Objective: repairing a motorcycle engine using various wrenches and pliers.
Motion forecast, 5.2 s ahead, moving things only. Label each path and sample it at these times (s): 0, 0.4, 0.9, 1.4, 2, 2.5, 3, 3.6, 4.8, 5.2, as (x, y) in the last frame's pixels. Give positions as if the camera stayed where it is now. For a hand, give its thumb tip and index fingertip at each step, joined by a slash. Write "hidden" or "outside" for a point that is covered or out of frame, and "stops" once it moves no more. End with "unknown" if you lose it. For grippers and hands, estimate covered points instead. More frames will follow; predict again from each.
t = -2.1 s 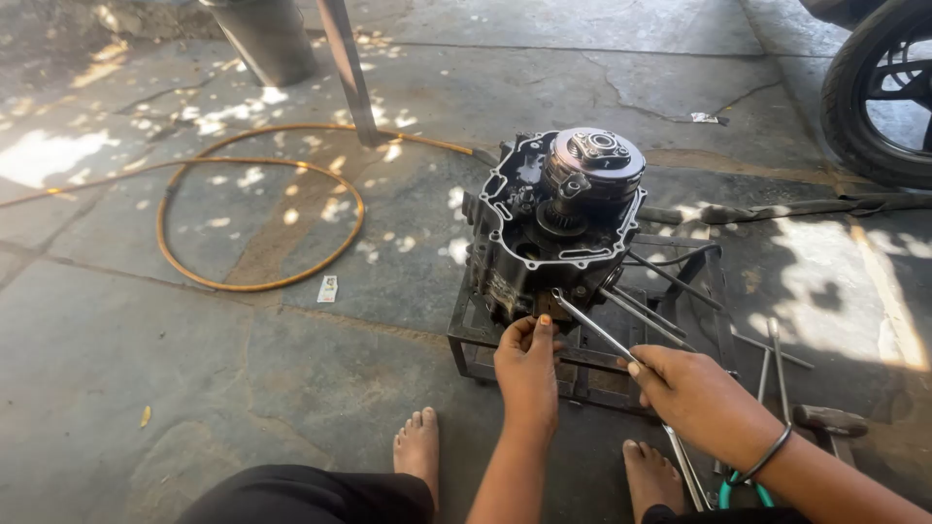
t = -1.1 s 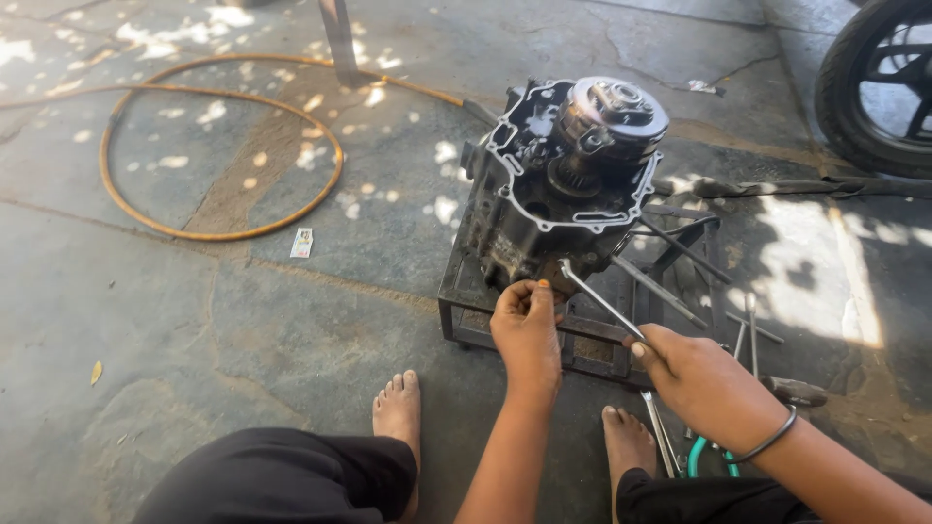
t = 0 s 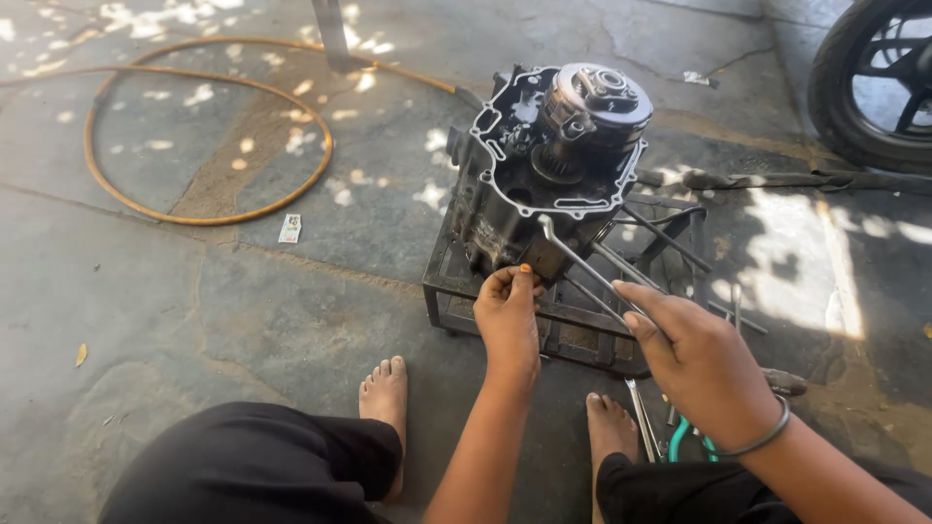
chrome ring wrench: (597, 277) (596, 288) (589, 292) (608, 269) (587, 292) (600, 276) (602, 266) (627, 271) (616, 304) (643, 266)
right hand: (626, 319)/(619, 282) (612, 320)/(610, 290) (622, 332)/(608, 298) (633, 317)/(622, 280) (613, 326)/(611, 301) (625, 314)/(616, 286) (623, 302)/(621, 280) (642, 299)/(644, 275) (653, 326)/(650, 300) (669, 325)/(658, 290)

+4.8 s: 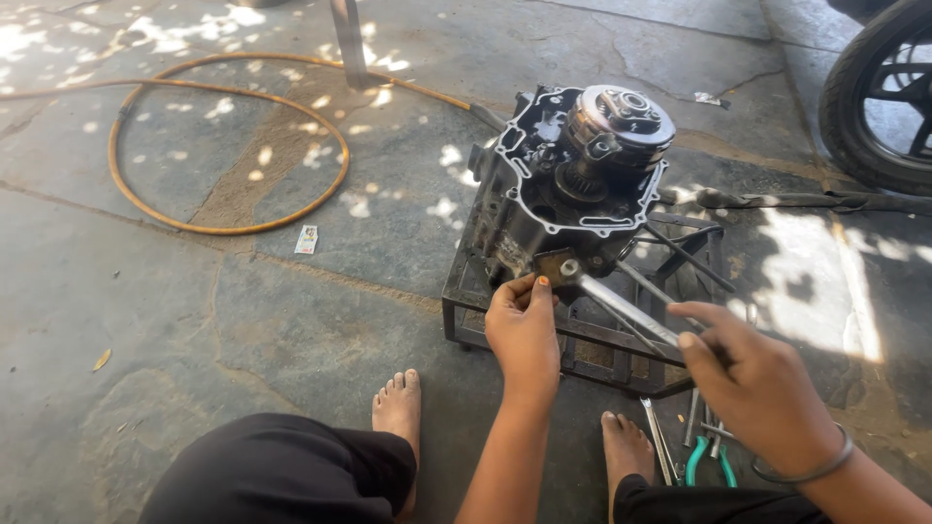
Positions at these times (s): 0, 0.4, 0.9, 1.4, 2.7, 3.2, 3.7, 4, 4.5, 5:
chrome ring wrench: (641, 319) (671, 282) (628, 324) (685, 326) (621, 312) (623, 310) (638, 291) (630, 296) (625, 304) (655, 291)
small flat dark metal plate: (555, 269) (553, 265) (559, 274) (561, 267) (558, 275) (567, 280) (559, 272) (562, 274) (560, 273) (574, 264)
right hand: (678, 342)/(675, 315) (698, 341)/(685, 306) (644, 375)/(631, 386) (723, 343)/(716, 340) (670, 374)/(642, 315) (666, 368)/(643, 318) (664, 348)/(651, 299) (663, 358)/(646, 307) (655, 371)/(632, 310) (680, 351)/(666, 300)

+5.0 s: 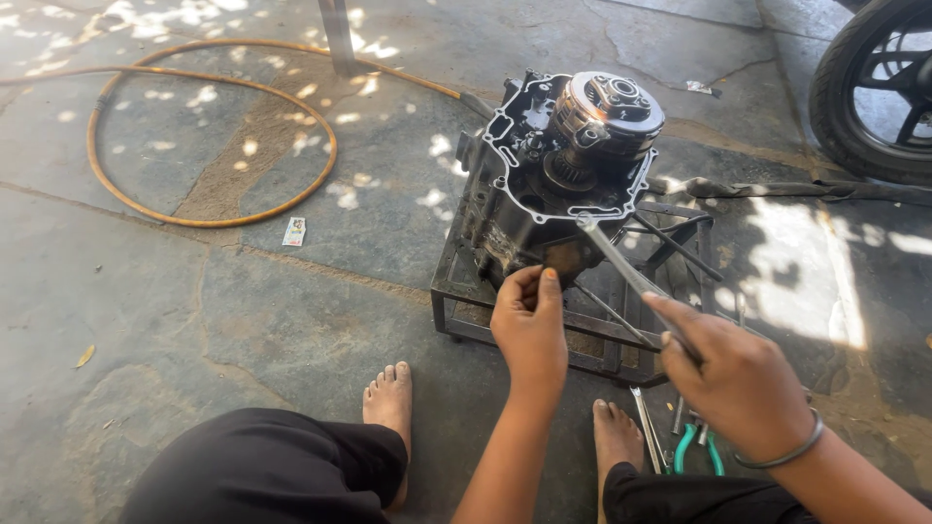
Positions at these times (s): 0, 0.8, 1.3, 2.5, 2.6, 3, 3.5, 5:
chrome ring wrench: (641, 285) (760, 148) (721, 153) (719, 180) (719, 180) (715, 186) (709, 187) (703, 206)
small flat dark metal plate: (561, 259) (512, 101) (512, 116) hidden hidden hidden (509, 58) hidden
left hand: (548, 274)/(548, 271) (509, 96)/(496, 96) (509, 108)/(497, 101) (508, 118)/(504, 119) (510, 121)/(505, 118) (511, 122)/(499, 121) (502, 51)/(486, 63) (505, 100)/(501, 103)
right hand: (666, 344)/(652, 294) (773, 241)/(787, 182) (737, 232)/(745, 177) (748, 255)/(749, 212) (748, 258)/(750, 212) (744, 264)/(742, 218) (741, 268)/(739, 222) (738, 267)/(733, 231)

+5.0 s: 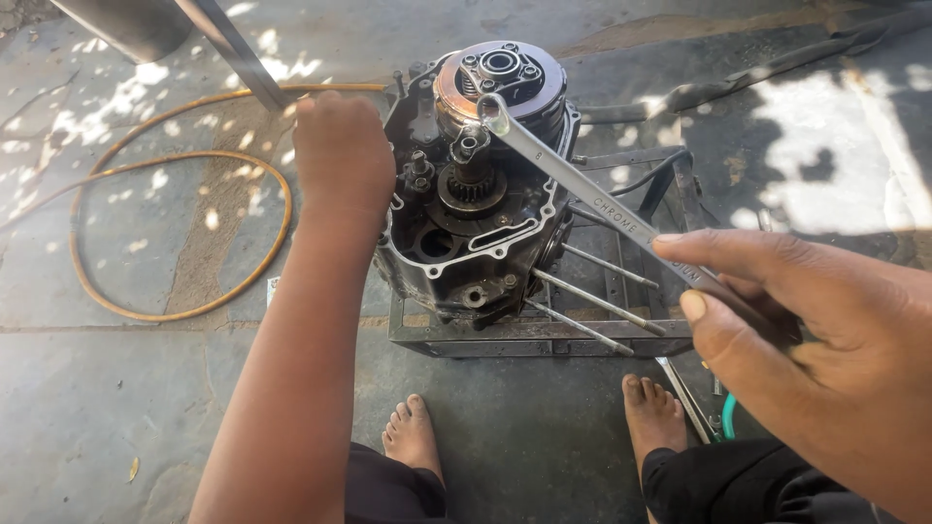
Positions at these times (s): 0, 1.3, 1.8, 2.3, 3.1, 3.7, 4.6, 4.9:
chrome ring wrench: (626, 223) (600, 230) (634, 187) (548, 221) (552, 237) (531, 221) (522, 223) (481, 228)
left hand: (368, 125)/(367, 129) (381, 158)/(333, 139) (452, 241)/(373, 152) (423, 258)/(387, 206) (396, 221)/(400, 212) (400, 212)/(401, 201) (397, 217)/(397, 197) (353, 218)/(358, 193)
right hand: (697, 309)/(679, 247) (647, 301)/(639, 245) (667, 235)/(664, 187) (580, 246)/(575, 200) (588, 271)/(582, 233) (567, 259)/(564, 217) (565, 257)/(551, 232) (536, 269)/(511, 232)

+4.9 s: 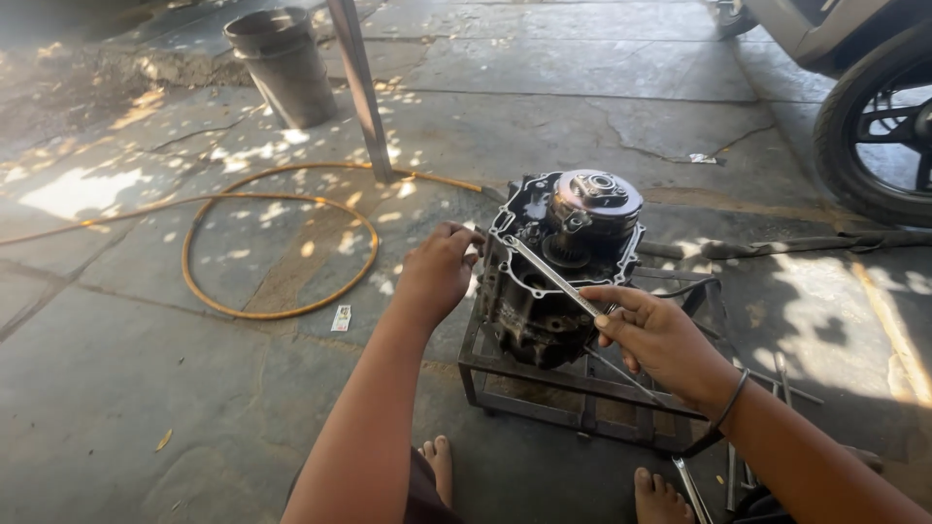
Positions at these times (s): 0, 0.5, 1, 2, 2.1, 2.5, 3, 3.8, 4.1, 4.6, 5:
chrome ring wrench: (565, 287) (554, 311) (551, 304) (595, 258) (595, 257) (595, 261) (610, 255) (599, 266) (591, 263) (598, 260) (600, 254)
left hand: (475, 258)/(482, 244) (464, 268)/(500, 255) (468, 278)/(499, 251) (462, 294)/(496, 254) (472, 294)/(495, 255) (517, 280)/(516, 238) (539, 262)/(547, 249) (528, 271)/(535, 258) (503, 278)/(511, 257) (499, 266)/(509, 260) (500, 266)/(509, 262)
right hand: (600, 322)/(584, 296) (576, 341)/(566, 319) (586, 333)/(581, 350) (654, 236)/(650, 248) (656, 233)/(652, 247) (679, 222)/(660, 247) (754, 225)/(663, 235) (758, 233)/(675, 208) (755, 229)/(670, 205) (736, 204)/(688, 235) (690, 191)/(690, 222)

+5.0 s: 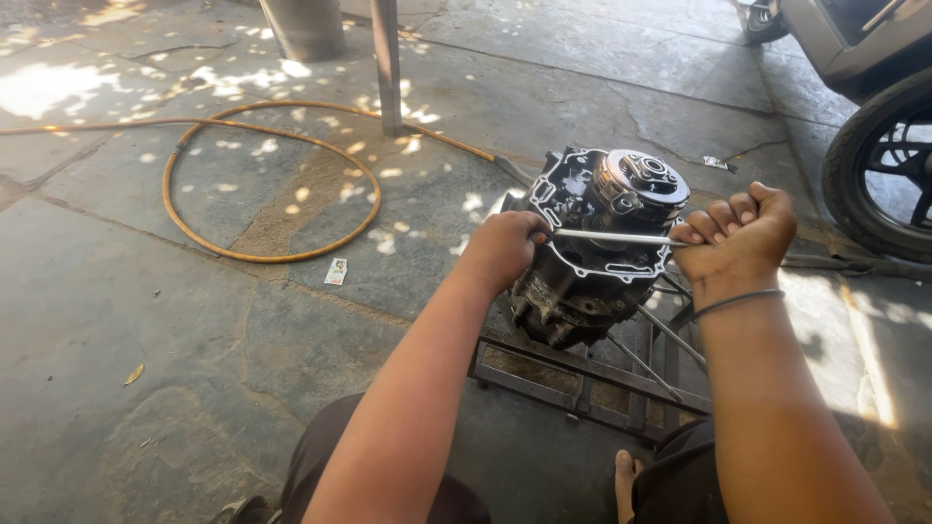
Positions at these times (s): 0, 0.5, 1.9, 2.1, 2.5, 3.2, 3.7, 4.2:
chrome ring wrench: (648, 239) (628, 251) (608, 272) (604, 266) (608, 257) (633, 246) (655, 238) (700, 226)
left hand: (539, 237)/(548, 233) (539, 242)/(544, 235) (549, 233)/(558, 221) (534, 237)/(541, 231) (516, 235)/(517, 225) (550, 236)/(550, 237) (555, 238)/(540, 233) (544, 237)/(551, 223)
right hand: (755, 188)/(752, 219) (684, 216)/(681, 243) (625, 304)/(619, 322) (620, 302)/(607, 320) (615, 308)/(598, 325) (651, 290)/(630, 304) (670, 281)/(646, 295) (714, 271)/(686, 282)

